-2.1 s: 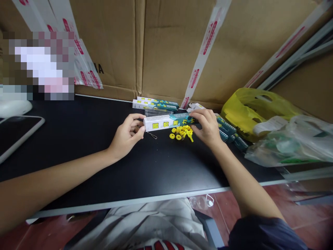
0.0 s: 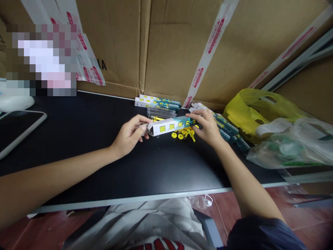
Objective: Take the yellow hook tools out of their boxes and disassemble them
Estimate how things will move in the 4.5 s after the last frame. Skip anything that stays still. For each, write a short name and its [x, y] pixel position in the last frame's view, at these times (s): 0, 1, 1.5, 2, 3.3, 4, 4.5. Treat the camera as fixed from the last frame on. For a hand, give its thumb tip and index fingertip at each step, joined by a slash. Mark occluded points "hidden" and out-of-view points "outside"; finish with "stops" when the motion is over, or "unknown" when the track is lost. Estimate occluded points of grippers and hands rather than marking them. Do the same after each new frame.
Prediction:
white and teal carton: [176, 125] [176, 120] [175, 120] [177, 120] [190, 115] [193, 113] [220, 91]
clear and yellow hook tool tube: hidden hidden hidden hidden [160, 122] [159, 121] [158, 114]
left hand: [146, 126]/[151, 123] [150, 127]/[145, 127] [151, 130]/[146, 114] [152, 133]/[149, 117] [142, 122]/[136, 127] [150, 124]/[150, 118] [146, 118]/[146, 112]
right hand: [193, 124]/[185, 114] [192, 124]/[186, 114] [191, 124]/[186, 113] [195, 122]/[188, 112] [207, 117]/[201, 107] [212, 115]/[206, 105] [225, 110]/[232, 97]

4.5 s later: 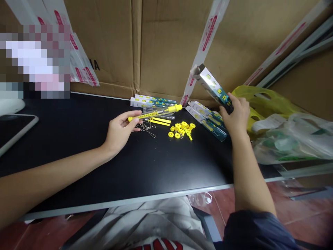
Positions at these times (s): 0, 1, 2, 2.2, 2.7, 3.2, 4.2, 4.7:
white and teal carton: [215, 88] [212, 115] [212, 115] [215, 118] stops
clear and yellow hook tool tube: [153, 113] [157, 120] [159, 123] [159, 124] [159, 132] [156, 143] [150, 142] [151, 145]
small yellow nut: [180, 107] [184, 117] [186, 122] [186, 124] [186, 130] [182, 132] [172, 138] [170, 141]
metal wire loop handle: [165, 110] [170, 119] [171, 123] [172, 124] [172, 131] [169, 140] [163, 144] [160, 146]
yellow cylindrical end plug: [173, 109] [177, 118] [179, 122] [179, 124] [179, 131] [176, 134] [168, 139] [164, 142]
left hand: [141, 118]/[141, 112] [144, 122]/[146, 116] [146, 124]/[147, 118] [146, 124]/[148, 119] [150, 132]/[152, 128] [150, 139]/[153, 138] [151, 146]/[165, 138] [153, 148]/[162, 139]
right hand: [221, 108]/[227, 94] [216, 122]/[219, 116] [206, 115]/[213, 111] [193, 117]/[187, 120] [187, 125]/[185, 136] [180, 124]/[174, 139] [173, 131]/[179, 149] [171, 138]/[173, 149]

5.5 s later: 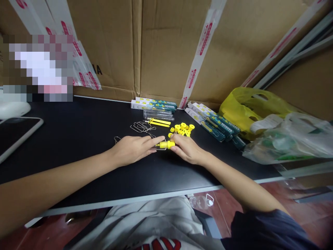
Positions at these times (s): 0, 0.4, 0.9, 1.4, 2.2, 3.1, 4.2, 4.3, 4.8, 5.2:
left hand: [154, 150]/[162, 139] [154, 147]/[153, 136] [152, 150]/[151, 143] [154, 150]/[155, 141] [154, 149]/[154, 141] [154, 148]/[149, 139] stops
right hand: [170, 148]/[173, 148] [172, 140]/[174, 148] [170, 149]/[171, 148] [172, 142]/[175, 145] [172, 146]/[173, 148] [170, 149]/[173, 142] [171, 144]/[172, 148] [170, 147]/[171, 145] [171, 143]/[173, 148] [171, 145]/[170, 141]

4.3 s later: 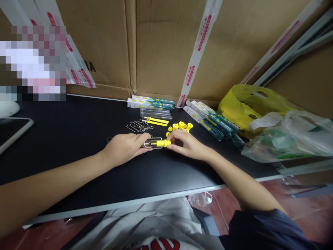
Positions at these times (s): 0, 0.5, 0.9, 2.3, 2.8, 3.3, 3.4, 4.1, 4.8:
small yellow nut: [169, 143] [168, 144] [169, 143] [168, 143] [170, 143] [170, 143] [170, 143] [171, 141] [186, 135]
right hand: [167, 147]/[168, 144] [168, 143]/[171, 147] [168, 145]/[168, 141] [169, 143]/[168, 145] [167, 148]/[169, 143] [170, 146]/[171, 143] [170, 147]/[171, 143] [170, 145]/[172, 143] [188, 137]/[185, 135]

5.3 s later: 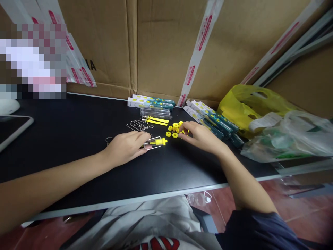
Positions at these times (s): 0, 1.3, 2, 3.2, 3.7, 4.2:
clear and yellow hook tool tube: [144, 144] [135, 147] [133, 145] [135, 148] [133, 150] [132, 148]
metal wire loop handle: [153, 143] [156, 146] [157, 148] [160, 153] [161, 158] [160, 152]
yellow cylindrical end plug: [160, 142] [158, 139] [156, 141] [157, 144] [157, 150] [156, 144]
left hand: [150, 145]/[146, 142] [151, 146]/[157, 133] [150, 145]/[152, 137] [153, 149]/[148, 146] [153, 152]/[148, 149] [151, 147]/[148, 143]
right hand: [180, 135]/[180, 134] [156, 150]/[157, 153] [158, 153]/[161, 156] [162, 144]/[155, 143] [160, 149]/[153, 146] [158, 143]/[154, 145]

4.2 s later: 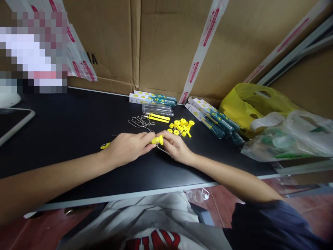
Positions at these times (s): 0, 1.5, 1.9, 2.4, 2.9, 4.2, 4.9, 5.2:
metal wire loop handle: [162, 149] [141, 121] stops
yellow cylindrical end plug: [158, 140] [157, 145] [156, 144] [157, 141] [159, 138] [181, 112] [192, 121] [195, 126]
right hand: [160, 139]/[155, 141] [141, 118]/[139, 117] [150, 117]/[149, 122] [165, 132]/[162, 139] [159, 143]/[162, 140] [181, 115]/[184, 110] [193, 116]/[197, 118] [194, 126]/[199, 127]

